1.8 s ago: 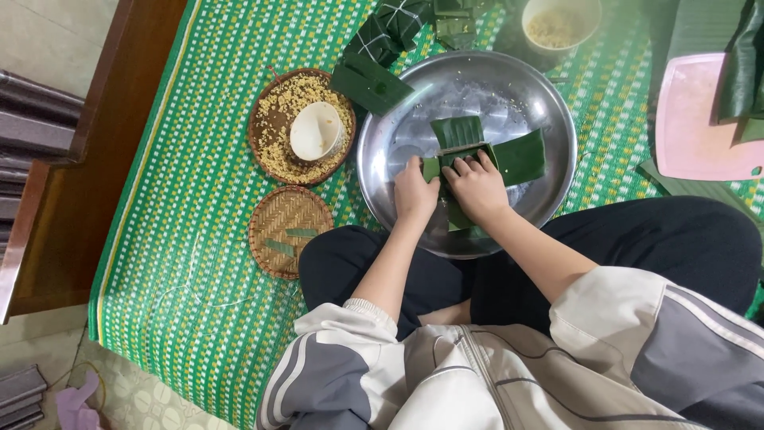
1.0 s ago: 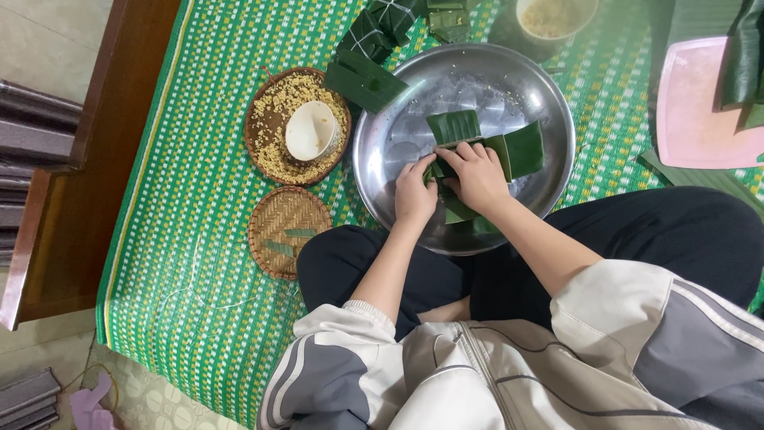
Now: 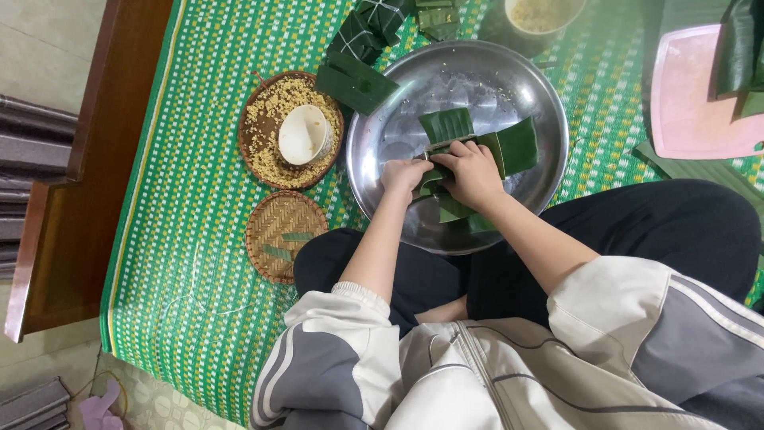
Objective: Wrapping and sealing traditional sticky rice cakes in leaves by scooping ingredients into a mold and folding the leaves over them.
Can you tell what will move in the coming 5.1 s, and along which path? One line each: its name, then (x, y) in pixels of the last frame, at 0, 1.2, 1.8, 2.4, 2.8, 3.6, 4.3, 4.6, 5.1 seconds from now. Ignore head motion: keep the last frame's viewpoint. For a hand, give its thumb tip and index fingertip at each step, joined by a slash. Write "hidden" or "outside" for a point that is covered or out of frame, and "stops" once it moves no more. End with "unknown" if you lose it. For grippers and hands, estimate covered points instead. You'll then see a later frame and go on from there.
left hand: (429, 165)/(422, 166) (428, 175)/(420, 166) (434, 169)/(430, 164) (447, 173)/(437, 170) (458, 185)/(439, 166) (435, 196)/(446, 174) (430, 195)/(445, 187) (439, 204)/(454, 177) (435, 225)/(449, 189)
right hand: (445, 186)/(437, 160) (442, 181)/(444, 175) (446, 178)/(446, 163) (455, 175)/(450, 160) (457, 163)/(451, 161) (453, 181)/(463, 178) (461, 185)/(466, 183) (463, 181)/(468, 185) (461, 181)/(466, 170)

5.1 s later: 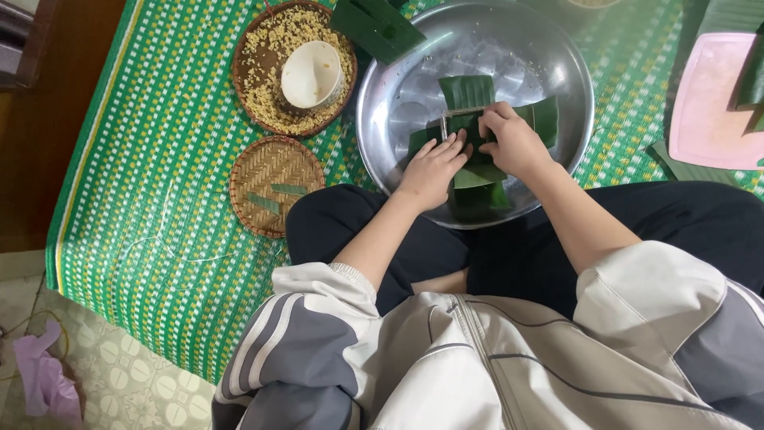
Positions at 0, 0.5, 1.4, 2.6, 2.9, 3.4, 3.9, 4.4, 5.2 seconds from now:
left hand: (442, 192)/(463, 156) (448, 180)/(470, 149) (467, 171)/(480, 145) (472, 155)/(470, 152) (473, 160)/(469, 154) (481, 158)/(470, 155) (481, 161)/(478, 153) (481, 156)/(477, 153) (480, 151)/(474, 153)
right hand: (481, 148)/(488, 137) (480, 149)/(487, 135) (489, 155)/(490, 137) (502, 166)/(500, 151) (495, 160)/(498, 146) (501, 148)/(498, 134) (501, 145)/(501, 136) (501, 137)/(498, 129) (499, 138)/(498, 131)

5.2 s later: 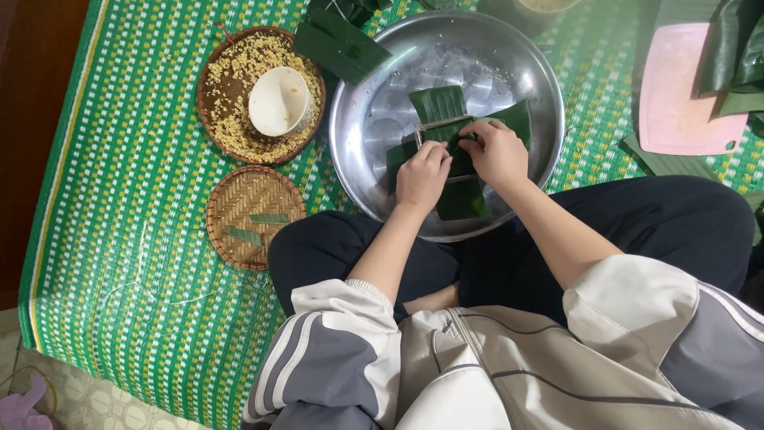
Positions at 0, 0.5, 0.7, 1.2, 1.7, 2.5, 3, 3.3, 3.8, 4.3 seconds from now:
left hand: (450, 158)/(444, 161) (451, 160)/(461, 147) (467, 172)/(461, 144) (481, 189)/(457, 141) (489, 186)/(459, 138) (483, 163)/(459, 135) (472, 158)/(465, 135) (465, 156)/(467, 139) (455, 160)/(447, 146) (452, 160)/(437, 141)
right hand: (467, 143)/(465, 136) (471, 140)/(476, 135) (470, 138)/(480, 125) (510, 133)/(488, 100) (499, 146)/(486, 136) (486, 145)/(499, 138) (477, 141)/(480, 116) (473, 145)/(474, 112) (458, 150)/(460, 113) (457, 146)/(462, 130)

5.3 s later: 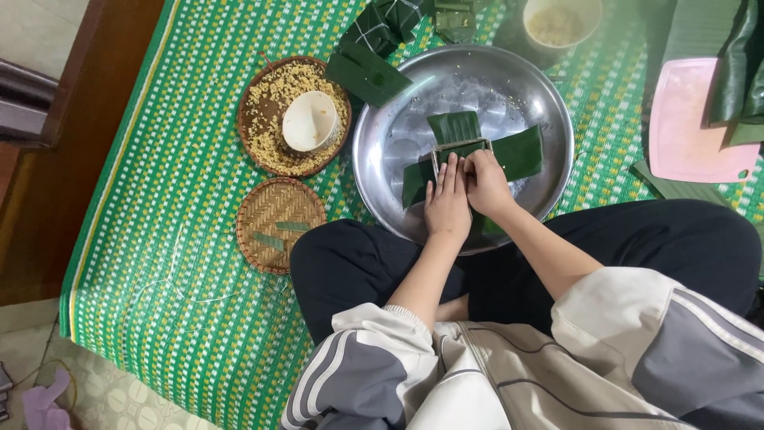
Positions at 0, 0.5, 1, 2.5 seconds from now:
left hand: (460, 195)/(461, 160) (460, 194)/(463, 165) (461, 193)/(435, 174) (456, 202)/(463, 178)
right hand: (467, 176)/(468, 168) (461, 223)/(464, 172) (460, 222)/(464, 172) (465, 221)/(470, 188)

